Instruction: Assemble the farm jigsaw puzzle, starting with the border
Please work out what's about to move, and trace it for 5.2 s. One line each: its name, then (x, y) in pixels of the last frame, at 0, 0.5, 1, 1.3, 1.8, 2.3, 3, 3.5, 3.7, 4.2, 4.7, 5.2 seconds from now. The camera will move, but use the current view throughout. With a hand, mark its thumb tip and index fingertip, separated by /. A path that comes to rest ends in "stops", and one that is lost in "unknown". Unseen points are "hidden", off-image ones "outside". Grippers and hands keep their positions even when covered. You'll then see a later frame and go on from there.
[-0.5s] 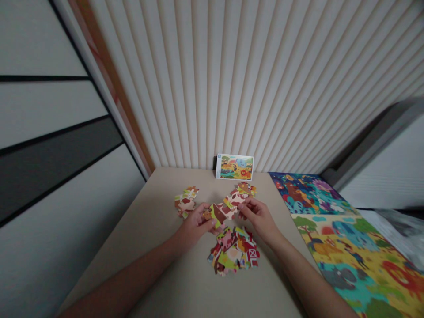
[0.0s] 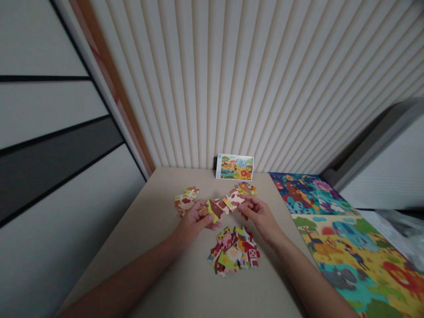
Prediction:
brown and green puzzle piece: (213, 209) (211, 204) (211, 204) (211, 204) (212, 204) (212, 204) (215, 212) (211, 209) (212, 209) (218, 227) (222, 238) (223, 237)
cow-spotted puzzle piece with green edge: (233, 201) (230, 208) (232, 208) (232, 208) (232, 224) (229, 239) hidden hidden hidden hidden hidden hidden
pink and brown puzzle piece: hidden hidden hidden hidden hidden hidden (228, 210) (232, 202) (232, 202) (235, 202) (227, 217) (226, 215)
left hand: (217, 216)/(212, 208) (213, 209)/(207, 203) (212, 209)/(207, 204) (212, 208)/(207, 204) (212, 209)/(207, 204) (212, 209)/(208, 203) (218, 217)/(214, 211) (211, 209)/(209, 211) (211, 208)/(210, 209) (219, 222)/(214, 228) (219, 234)/(216, 235) (220, 234)/(216, 235)
right hand: (240, 205)/(238, 199) (239, 210)/(235, 202) (239, 212)/(237, 203) (239, 211)/(236, 203) (237, 219)/(234, 218) (233, 232)/(231, 233) (233, 215)/(231, 219) (239, 206)/(243, 215) (239, 206)/(244, 216) (240, 206)/(244, 215) (232, 219)/(238, 227) (232, 215)/(238, 223)

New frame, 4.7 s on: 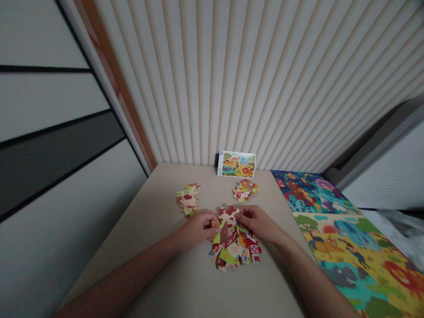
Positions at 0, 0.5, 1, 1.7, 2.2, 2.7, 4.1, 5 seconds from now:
brown and green puzzle piece: (223, 234) (224, 233) (220, 217) hidden hidden hidden hidden hidden
pink and brown puzzle piece: (229, 214) (228, 212) (243, 194) (233, 201) (249, 186) (256, 185) (247, 187) (247, 187)
cow-patch puzzle piece with grass: hidden hidden hidden (225, 218) (225, 217) (234, 257) (234, 262) (234, 262)
left hand: (221, 231)/(218, 231) (221, 230)/(217, 231) (220, 218)/(216, 215) (221, 217)/(216, 214) (221, 218)/(217, 212) (227, 251)/(230, 240) (192, 194)/(192, 193) (204, 199)/(203, 192)
right hand: (234, 215)/(239, 224) (234, 211)/(239, 220) (251, 196)/(249, 204) (240, 204)/(241, 212) (256, 191)/(254, 191) (261, 189)/(262, 185) (248, 199)/(243, 194) (246, 201)/(241, 196)

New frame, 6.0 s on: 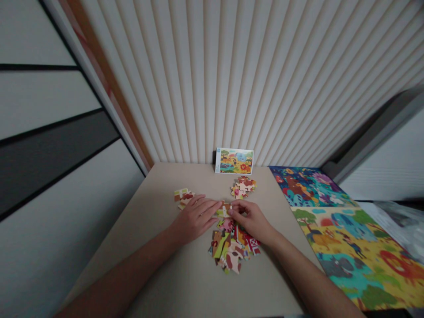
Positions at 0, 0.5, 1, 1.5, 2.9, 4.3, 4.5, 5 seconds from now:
green fence puzzle piece: (225, 209) (229, 204) (239, 202) (229, 235) (229, 235) hidden hidden hidden
pale pink cow puzzle piece: hidden (191, 200) (193, 200) (204, 202) (244, 186) stops
green and tan fence puzzle piece: hidden hidden hidden hidden (203, 213) (230, 216) (224, 228) (224, 228)
left hand: (216, 218)/(223, 204) (192, 196)/(188, 185) (196, 205)/(195, 194) (207, 209)/(208, 190) (201, 207)/(203, 198) (202, 206)/(198, 195) (202, 213)/(197, 203) (200, 214)/(199, 204)
right hand: (230, 211)/(229, 211) (236, 204)/(234, 197) (243, 197)/(243, 197) (231, 209)/(228, 208) (245, 194)/(242, 190) (239, 209)/(234, 207) (238, 207)/(233, 203) (235, 210)/(229, 209)

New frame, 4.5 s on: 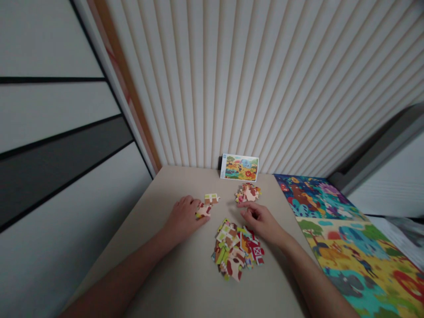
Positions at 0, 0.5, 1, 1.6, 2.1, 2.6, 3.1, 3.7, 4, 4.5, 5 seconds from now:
large pile of puzzle pieces: (237, 249) (237, 249) (237, 249) (229, 252) (221, 242) (226, 242) (229, 246) stops
green fence puzzle piece: (212, 198) (212, 198) (212, 198) hidden hidden hidden hidden (223, 212) (224, 216) (223, 212) (219, 211)
pink cow puzzle piece with green corner: (204, 210) (203, 212) (203, 213) (213, 205) (208, 202) (213, 203) (227, 218) (235, 214) (233, 216) (234, 215) (230, 212)
left hand: (207, 217)/(201, 208) (204, 218)/(204, 208) (203, 220)/(202, 209) (213, 211)/(216, 198) (210, 207)/(212, 195) (214, 210)/(213, 194) (224, 229)/(226, 208) (219, 215)/(222, 208) (223, 222)/(226, 214) (222, 220)/(218, 214) (224, 223)/(224, 205)
right hand: (242, 213)/(237, 209) (239, 216)/(233, 215) (240, 215)/(235, 214) (240, 303)/(219, 234) (222, 259)/(215, 224) (228, 236)/(223, 214) (234, 216)/(232, 216) (242, 209)/(236, 205) (239, 212)/(236, 209) (241, 211)/(239, 205) (234, 219)/(234, 207)

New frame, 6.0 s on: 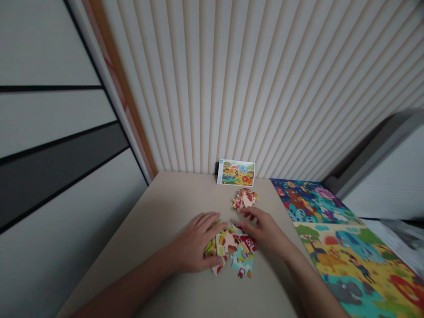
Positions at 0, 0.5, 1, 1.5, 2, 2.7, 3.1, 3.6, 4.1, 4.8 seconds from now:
large pile of puzzle pieces: (230, 250) (234, 249) (228, 248) (211, 242) (207, 241) (207, 242) (208, 243) (207, 243) (210, 241) (211, 238)
left hand: (220, 263)/(228, 225) (224, 257)/(234, 233) (220, 241)/(229, 223) (211, 234)/(218, 219) (201, 220)/(208, 208) (203, 238)/(209, 215) (203, 245)/(212, 215) (202, 245)/(213, 217) (200, 251)/(212, 216) (206, 247)/(216, 218)
right hand: (242, 223)/(240, 212) (251, 209)/(253, 196) (234, 270)/(239, 233) (213, 254)/(218, 221) (213, 224)/(208, 216) (209, 243)/(206, 223) (211, 237)/(207, 221) (211, 238)/(207, 224) (222, 269)/(213, 221) (247, 198)/(251, 188)

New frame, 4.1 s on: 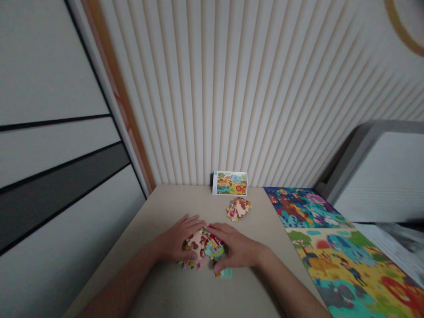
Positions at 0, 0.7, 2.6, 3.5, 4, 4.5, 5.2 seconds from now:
large pile of puzzle pieces: (204, 249) (205, 246) (218, 261) (219, 229) (220, 225) (220, 225) (217, 227)
small pile of puzzle pieces: (238, 208) (238, 209) (171, 208) stops
left hand: (195, 261)/(207, 225) (201, 256)/(210, 227) (222, 264)/(228, 236) (206, 229)/(215, 217) (208, 231)/(213, 219) (209, 233)/(213, 219) (205, 226)/(204, 216)
right hand: (215, 276)/(207, 229) (240, 207)/(244, 197) (215, 280)/(213, 240) (207, 277)/(203, 234) (218, 270)/(209, 266) (220, 270)/(208, 266) (233, 226)/(228, 217)

